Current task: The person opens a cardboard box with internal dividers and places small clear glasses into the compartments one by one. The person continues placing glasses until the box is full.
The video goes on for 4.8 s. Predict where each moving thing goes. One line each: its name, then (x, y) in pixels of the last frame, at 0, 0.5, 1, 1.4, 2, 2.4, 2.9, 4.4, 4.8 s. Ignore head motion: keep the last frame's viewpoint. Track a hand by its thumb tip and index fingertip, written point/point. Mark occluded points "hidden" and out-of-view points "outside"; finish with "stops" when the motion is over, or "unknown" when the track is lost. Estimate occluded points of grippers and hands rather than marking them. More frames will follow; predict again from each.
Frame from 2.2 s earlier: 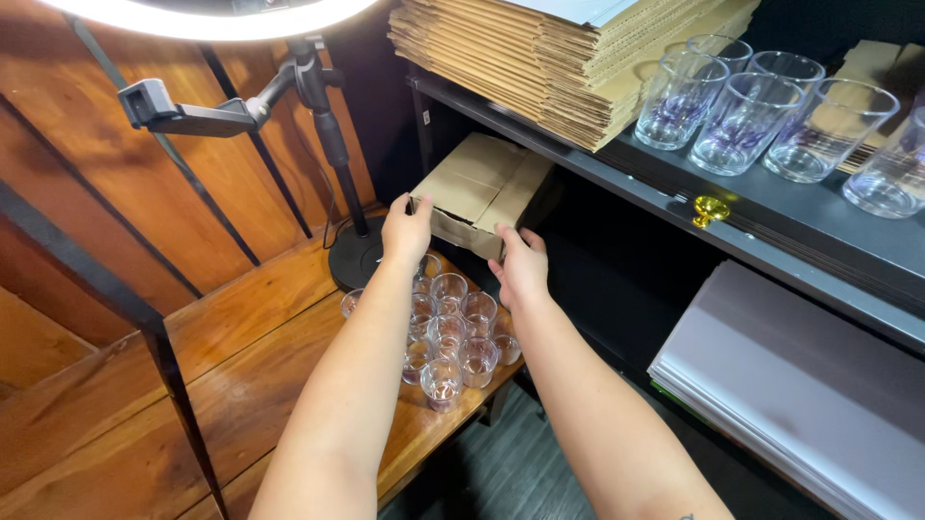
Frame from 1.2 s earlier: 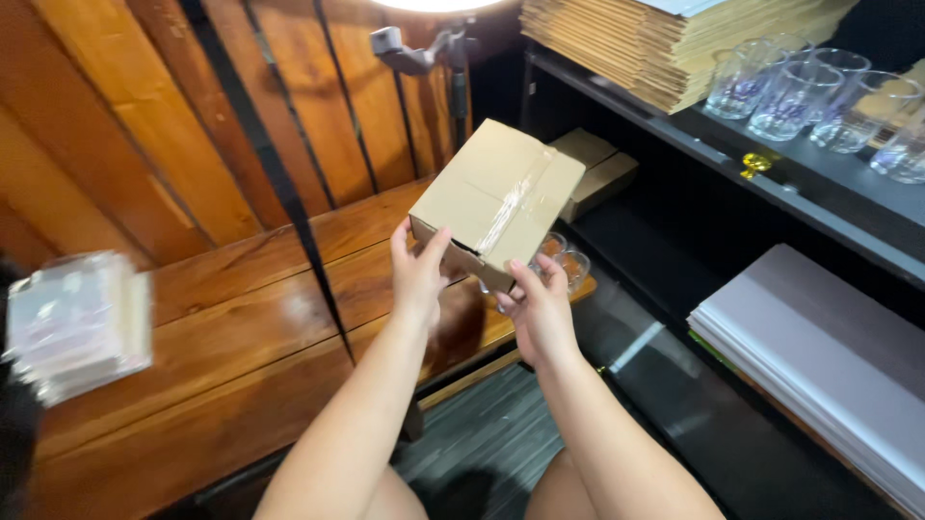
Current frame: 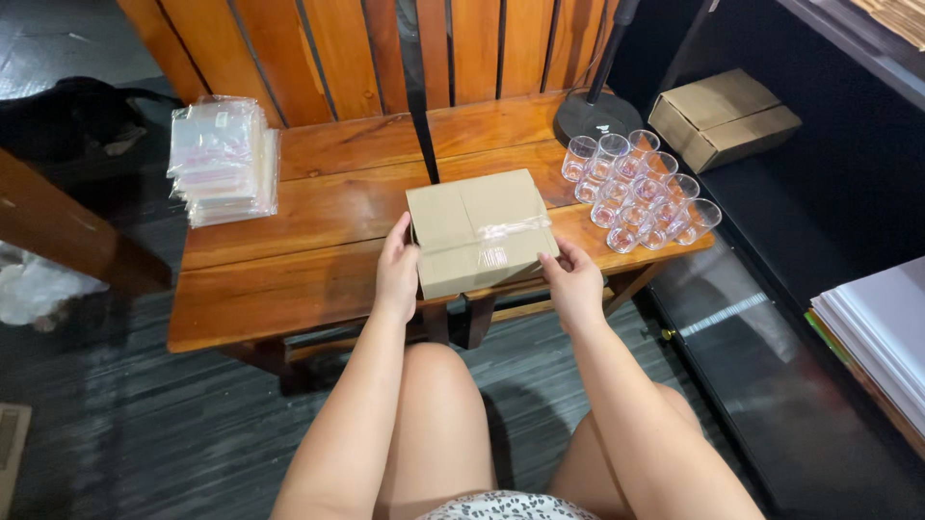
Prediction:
cardboard box with dividers: (480, 231) (478, 229) (477, 217) (472, 221) (473, 220) (469, 221) (465, 214) (478, 226) (486, 229)
left hand: (418, 251)/(404, 213) (425, 206)/(393, 193) (408, 147)/(419, 157) (413, 152)/(410, 179) (410, 272)/(410, 243) (406, 273)/(410, 243) (406, 261)/(405, 233) (412, 278)/(405, 247) (458, 235)/(435, 202)
right hand: (538, 254)/(553, 240) (537, 251)/(549, 237) (538, 248)/(551, 234) (540, 254)/(550, 237) (536, 256)/(547, 237) (539, 250)/(543, 243) (542, 253)/(542, 245) (529, 294)/(544, 266) (531, 295)/(547, 266)

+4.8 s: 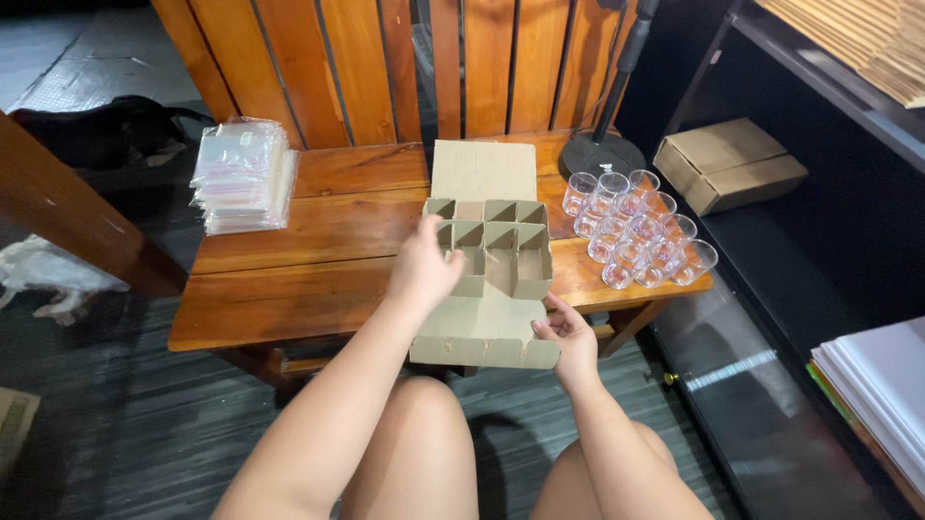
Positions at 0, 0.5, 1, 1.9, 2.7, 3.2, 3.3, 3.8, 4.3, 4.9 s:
left hand: (460, 256)/(440, 222) (448, 258)/(448, 256) (455, 250)/(459, 250) (428, 331)/(425, 303) (453, 349)/(452, 329) (424, 342)/(425, 348) (423, 340)/(422, 365) (434, 390)/(438, 368) (437, 374)/(436, 350) (442, 368)/(440, 342)
right hand: (531, 323)/(548, 294) (531, 321)/(548, 293) (535, 319)/(549, 300) (569, 315)/(565, 313) (536, 330)/(537, 324) (555, 332)/(537, 343) (561, 332)/(545, 349) (551, 395)/(555, 354) (542, 394)/(548, 366) (560, 340)/(579, 338)

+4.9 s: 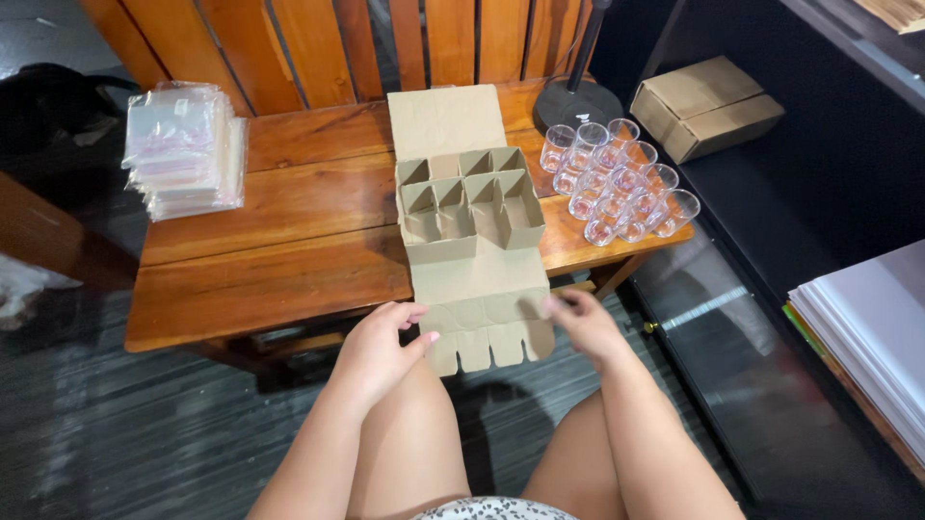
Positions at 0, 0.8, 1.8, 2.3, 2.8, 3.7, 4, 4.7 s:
small clear shot glass: (604, 221) (607, 227) (587, 203) (530, 201) (524, 215) stops
left hand: (430, 341)/(425, 314) (603, 244)/(588, 209) (560, 225)/(568, 193) (516, 228)/(514, 188) (519, 243)/(508, 208) (509, 249)/(510, 204) (513, 249)/(510, 204) (524, 265)/(504, 212)
right hand: (548, 299)/(565, 295) (605, 246)/(636, 236) (572, 222)/(607, 196) (524, 219)/(557, 186) (521, 227)/(543, 204) (521, 244)/(531, 192) (522, 243)/(531, 193) (527, 251)/(542, 189)

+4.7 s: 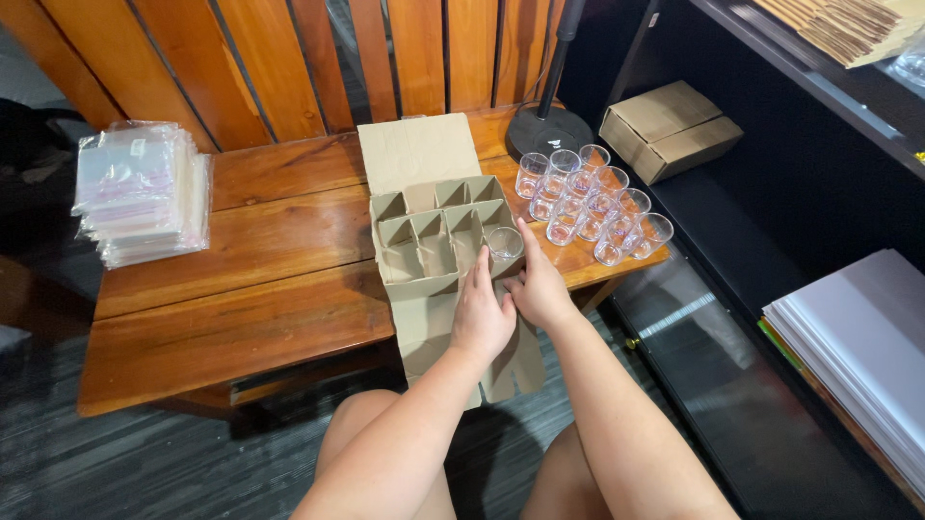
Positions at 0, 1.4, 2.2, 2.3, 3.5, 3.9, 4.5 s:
small clear shot glass: (614, 241) (617, 245) (595, 258) (587, 258) (487, 245) (462, 253) (458, 258)
left hand: (507, 298)/(483, 244) (600, 269)/(594, 237) (607, 270)/(581, 243) (592, 282)/(570, 249) (448, 286)/(449, 265) (449, 284)/(449, 277) (451, 285)/(447, 277)
right hand: (508, 283)/(520, 220) (612, 263)/(641, 253) (590, 274)/(618, 251) (585, 279)/(614, 252) (483, 267)/(476, 229) (470, 274)/(456, 245) (471, 280)/(452, 244)

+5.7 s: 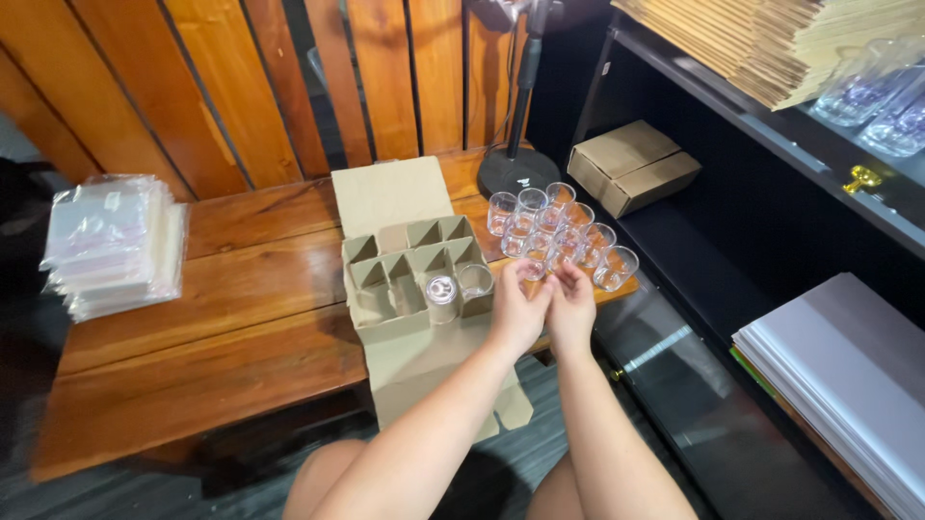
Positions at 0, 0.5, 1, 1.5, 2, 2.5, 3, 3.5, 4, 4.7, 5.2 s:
small clear shot glass: (538, 257) (534, 259) (534, 270) (544, 275) (445, 277) (416, 292) (405, 296) (402, 299) stops
left hand: (550, 280)/(528, 263) (552, 270)/(518, 249) (543, 287)/(518, 259) (565, 307)/(521, 264) (421, 306)/(420, 267) (386, 317)/(389, 279) (384, 321)/(386, 296) (389, 323)/(381, 289) (390, 319)/(385, 293) (393, 319)/(385, 295) (476, 300)/(480, 289)
right hand: (552, 278)/(565, 263) (537, 280)/(558, 257) (529, 285)/(556, 266) (538, 292)/(567, 264) (435, 304)/(459, 248) (404, 314)/(420, 262) (403, 321)/(407, 273) (407, 321)/(408, 290) (407, 317)/(408, 288) (408, 319)/(407, 291) (587, 269)/(592, 259)

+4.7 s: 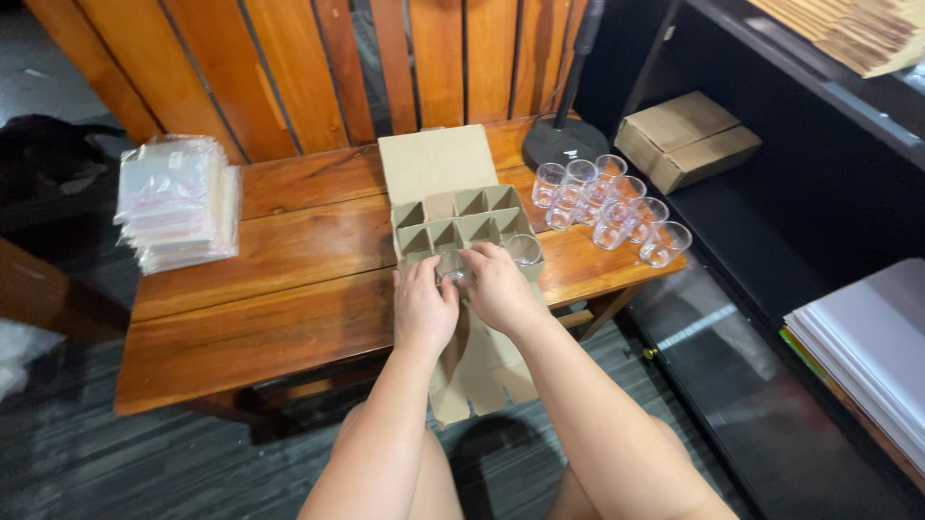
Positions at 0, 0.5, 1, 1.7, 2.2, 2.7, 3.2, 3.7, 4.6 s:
small clear shot glass: (663, 244) (663, 244) (663, 244) (665, 250) (664, 255) (629, 234) (461, 259) (423, 273) (406, 289)
left hand: (447, 282)/(440, 259) (533, 267)/(540, 255) (632, 268)/(632, 263) (662, 265)/(655, 240) (675, 269)/(659, 246) (621, 262)/(616, 226) (438, 284)/(429, 260) (393, 291)/(385, 266) (392, 293)/(395, 284)
right hand: (462, 283)/(462, 256) (645, 240)/(651, 231) (658, 263)/(699, 252) (658, 260)/(691, 244) (666, 260)/(691, 248) (619, 258)/(659, 224) (461, 276)/(482, 235) (425, 294)/(423, 257) (412, 285)/(389, 283)

